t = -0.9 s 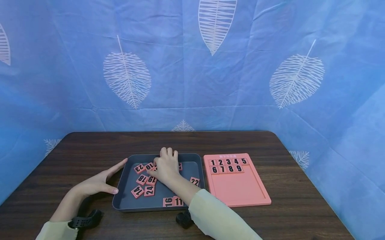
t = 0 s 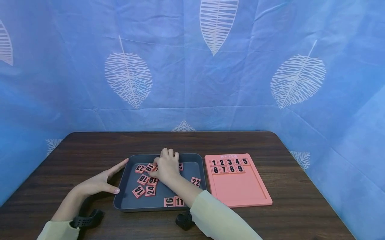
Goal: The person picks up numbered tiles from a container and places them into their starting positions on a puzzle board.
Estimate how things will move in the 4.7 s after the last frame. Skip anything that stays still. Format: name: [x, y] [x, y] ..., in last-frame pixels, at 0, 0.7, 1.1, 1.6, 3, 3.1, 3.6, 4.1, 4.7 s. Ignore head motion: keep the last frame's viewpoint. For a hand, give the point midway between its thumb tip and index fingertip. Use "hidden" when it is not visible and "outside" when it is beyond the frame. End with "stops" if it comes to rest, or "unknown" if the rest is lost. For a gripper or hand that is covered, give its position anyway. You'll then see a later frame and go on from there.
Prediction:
pink number 10 tile: [150, 167] [162, 168] [189, 171] [218, 171] [250, 168] stops
right hand: [155, 169] [170, 168] [196, 171] [225, 169] [255, 166] [254, 166] [253, 165] stops

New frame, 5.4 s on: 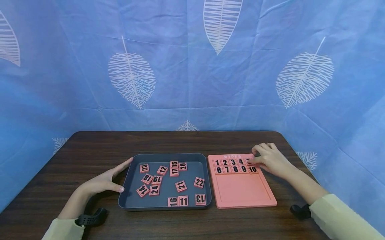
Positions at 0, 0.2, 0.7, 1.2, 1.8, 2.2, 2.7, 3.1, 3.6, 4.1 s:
right hand: [256, 164] [256, 160] [257, 169] [257, 171] [239, 166] [220, 166] [199, 177] [191, 193] [190, 200] [192, 202]

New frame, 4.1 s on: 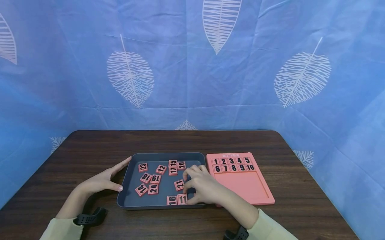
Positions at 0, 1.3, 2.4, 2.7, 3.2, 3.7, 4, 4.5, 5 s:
pink number 11 tile: [182, 199] [220, 177] [220, 177] [219, 177] hidden hidden hidden hidden hidden
right hand: [189, 199] [227, 178] [225, 177] [224, 176] [208, 170] [183, 173] [174, 172] [171, 169] [165, 169]

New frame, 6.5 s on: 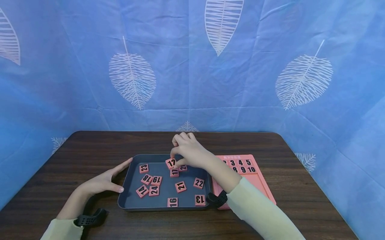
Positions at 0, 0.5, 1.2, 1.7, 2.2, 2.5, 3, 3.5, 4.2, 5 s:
pink number 12 tile: [171, 163] [192, 166] [225, 175] [230, 178] stops
pink number 13 tile: [200, 200] [200, 200] [200, 200] [200, 200] [200, 200] [200, 200] [200, 200] [200, 200] [198, 201] [199, 187]
right hand: [178, 164] [199, 168] [231, 176] [236, 180] [231, 178] [223, 175] [205, 188] [202, 197] [202, 200] [206, 190]

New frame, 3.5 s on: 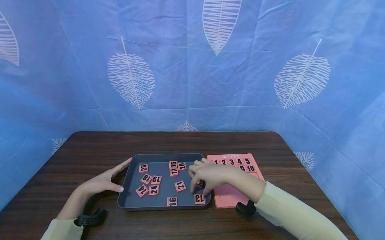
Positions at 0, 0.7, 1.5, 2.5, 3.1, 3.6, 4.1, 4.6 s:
pink number 13 tile: [199, 199] [197, 200] [198, 186] [235, 176] stops
right hand: [201, 196] [202, 199] [205, 189] [240, 182] [246, 182] [244, 182] [236, 175] [200, 174]

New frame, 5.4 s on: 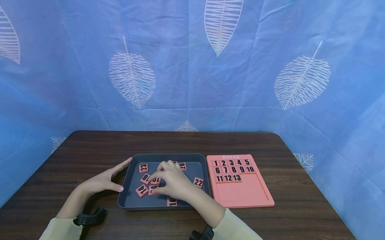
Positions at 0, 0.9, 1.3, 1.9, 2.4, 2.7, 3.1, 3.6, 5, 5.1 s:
pink number 14 tile: [142, 191] [142, 191] [142, 189] [161, 178] [191, 175] [207, 177] [227, 177] [247, 177] [245, 179] hidden
right hand: [155, 186] [146, 191] [147, 189] [166, 181] [195, 179] [212, 181] [232, 182] [251, 181] [250, 175] [244, 172]

